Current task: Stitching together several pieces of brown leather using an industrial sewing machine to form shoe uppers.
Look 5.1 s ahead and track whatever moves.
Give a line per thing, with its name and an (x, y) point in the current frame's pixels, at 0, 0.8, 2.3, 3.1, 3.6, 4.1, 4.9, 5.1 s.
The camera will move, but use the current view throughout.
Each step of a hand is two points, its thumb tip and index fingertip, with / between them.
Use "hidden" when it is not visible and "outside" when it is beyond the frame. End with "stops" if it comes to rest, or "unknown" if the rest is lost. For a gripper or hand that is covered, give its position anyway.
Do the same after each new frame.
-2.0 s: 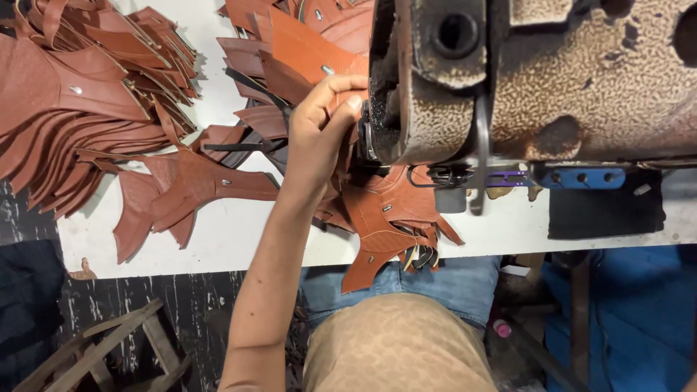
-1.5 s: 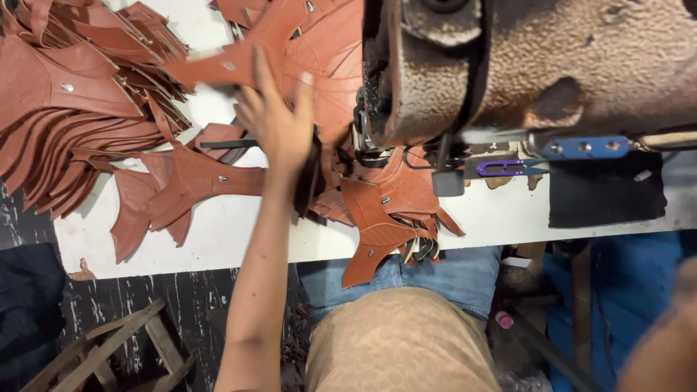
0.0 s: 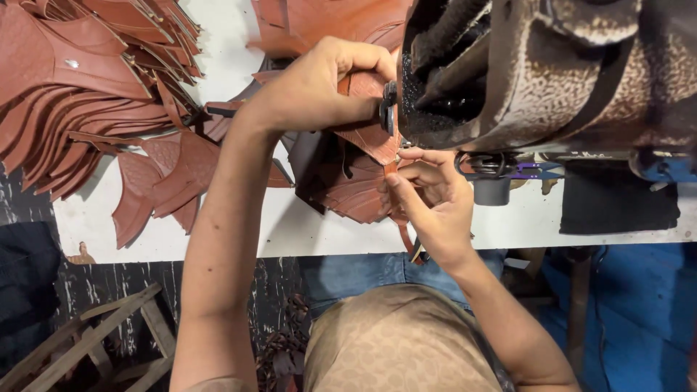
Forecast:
brown leather shoe upper: (365, 122) (358, 96) (368, 174) (387, 150) (371, 156) (375, 155) stops
left hand: (375, 107)/(395, 96) (361, 119)/(377, 111) (373, 208)/(376, 170) (365, 129)/(371, 119) (351, 134)/(359, 119) (365, 161)/(364, 136) stops
right hand: (398, 179)/(406, 155) (437, 167)/(429, 158) (410, 200)/(409, 167) (421, 187)/(400, 171) (397, 183)/(395, 167) (406, 182)/(415, 148) (392, 194)/(407, 148) (401, 188)/(412, 147)

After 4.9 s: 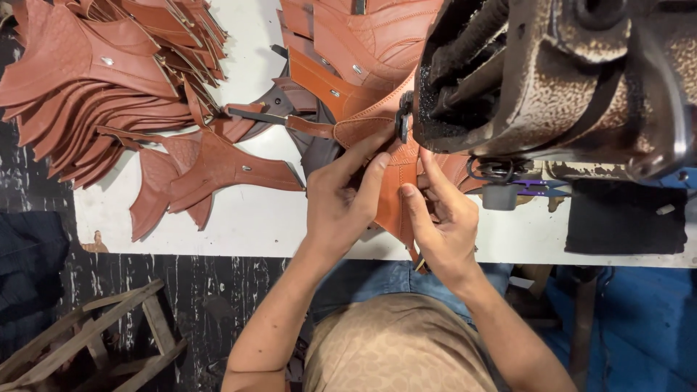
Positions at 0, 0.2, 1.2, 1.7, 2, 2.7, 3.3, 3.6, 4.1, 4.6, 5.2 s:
brown leather shoe upper: (396, 150) (399, 150) (430, 128) (421, 98) (434, 88) (368, 8) (360, 34) stops
brown leather shoe upper: (422, 197) (422, 197) (422, 197) (422, 197) (422, 197) (422, 197) (435, 188) (421, 198) (387, 126) (387, 110) (367, 105)
left hand: (383, 157)/(386, 131) (387, 160)/(387, 133) (375, 118)/(372, 86) (395, 147)/(399, 126) (402, 135)/(404, 119) (337, 64)/(349, 53) (371, 155)/(358, 145) (414, 223)/(408, 192) (396, 115)/(409, 91) (397, 106)/(409, 95) (378, 131)/(390, 123)
right hand: (409, 191)/(427, 147) (418, 186)/(431, 147) (464, 169)/(464, 152) (493, 172)/(500, 165) (518, 189)/(522, 176) (530, 201)/(542, 184) (454, 217)/(467, 205) (447, 218)/(446, 205) (412, 189)/(414, 181) (407, 190)/(416, 162) (447, 169)/(418, 142)

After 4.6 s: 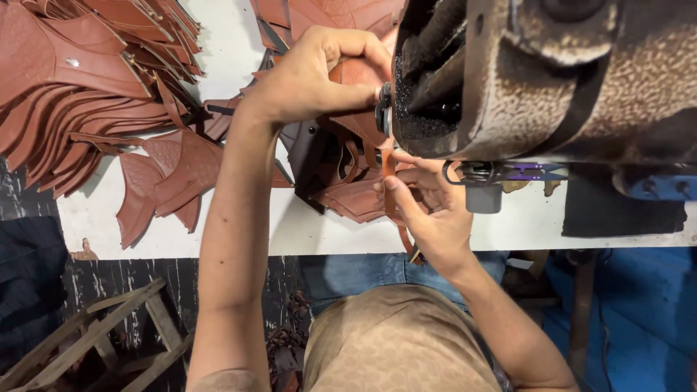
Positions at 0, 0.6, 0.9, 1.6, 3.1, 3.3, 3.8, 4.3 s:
brown leather shoe upper: (362, 103) (334, 101) (325, 129) (349, 178) (376, 146) (378, 145) (383, 126) (373, 135)
left hand: (378, 98)/(390, 84) (359, 125)/(372, 116) (361, 149)/(379, 134) (373, 204)/(372, 170) (378, 163)/(378, 127) (372, 151)/(366, 120) (354, 79)/(332, 43) (357, 145)/(374, 120)
right hand: (393, 186)/(402, 156) (433, 163)/(400, 135) (436, 166)/(404, 129) (412, 190)/(406, 158) (403, 181)/(415, 145) (407, 178)/(410, 148) (412, 169)/(411, 144) (463, 154)/(467, 146)

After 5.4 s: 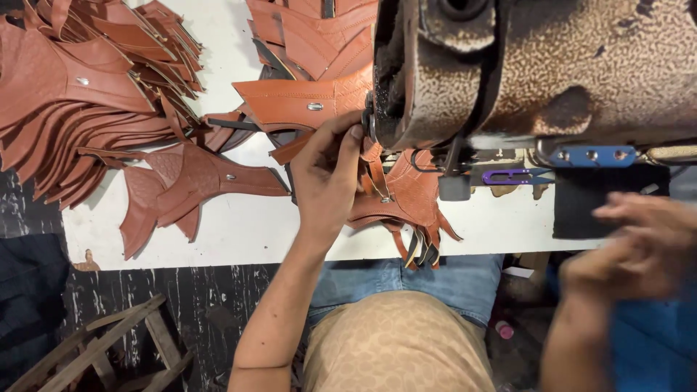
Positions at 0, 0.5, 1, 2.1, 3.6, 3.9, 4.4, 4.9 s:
brown leather shoe upper: (292, 149) (292, 149) (281, 87) hidden hidden hidden hidden hidden
brown leather shoe upper: (343, 103) (347, 98) (346, 117) (310, 38) hidden hidden hidden hidden
brown leather shoe upper: (401, 194) (401, 194) (401, 194) (368, 163) (335, 117) (333, 131) (338, 135) (329, 112)
left hand: (355, 134)/(364, 118) (357, 134)/(367, 115) (321, 111)/(287, 77) (362, 171)/(329, 133) (340, 132)/(352, 121) (339, 149)/(352, 140) (330, 157)/(335, 133) (326, 128)/(344, 98)

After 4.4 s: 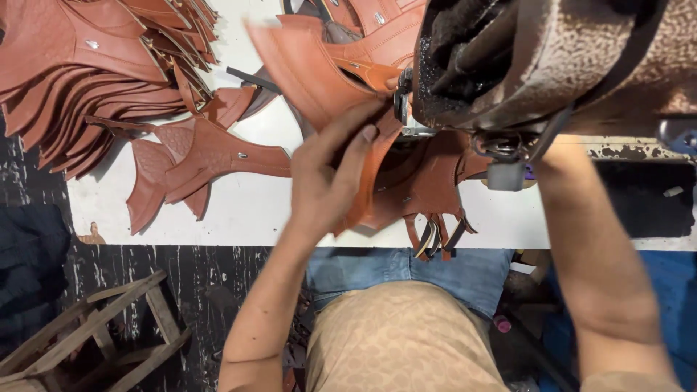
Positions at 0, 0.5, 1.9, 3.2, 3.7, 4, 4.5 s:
brown leather shoe upper: (365, 109) (359, 84) (359, 89) (374, 140) (394, 149) (403, 144) (393, 129)
left hand: (365, 129)/(371, 104) (366, 96)/(391, 62) (373, 96)/(385, 74) (370, 159)/(374, 129) (383, 137)/(381, 94) (382, 113)/(387, 95) (379, 101)/(385, 86)
right hand: (458, 123)/(451, 122) (457, 122)/(444, 120) (450, 129)/(440, 113) (399, 196)/(408, 155) (419, 187)/(428, 148) (406, 191)/(438, 138) (432, 171)/(446, 147)

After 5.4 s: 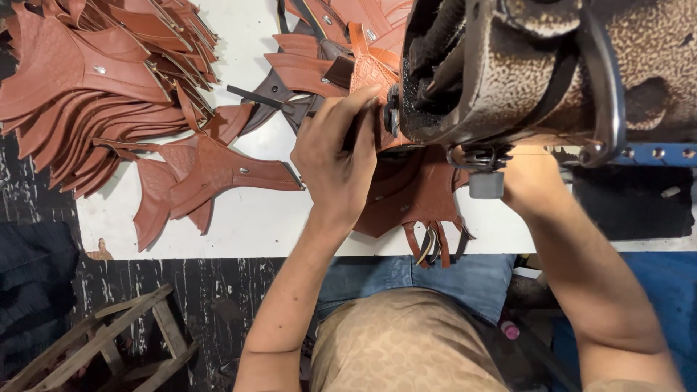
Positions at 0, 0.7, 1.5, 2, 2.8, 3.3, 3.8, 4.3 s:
brown leather shoe upper: (383, 122) (405, 134) (411, 135) (386, 143) (391, 152) (380, 142) (369, 115) (366, 95)
left hand: (369, 113)/(375, 90) (402, 76)/(403, 66) (397, 77)/(403, 62) (381, 150)/(383, 119) (374, 136)/(379, 114) (363, 135)/(376, 115) (371, 146)/(381, 127) (373, 123)/(388, 110)
right hand: (488, 163)/(469, 149) (497, 165)/(499, 146) (521, 155)/(553, 136) (507, 153)/(555, 138) (409, 183)/(417, 149) (458, 166)/(458, 163) (489, 179)/(499, 170) (570, 192)/(565, 183)

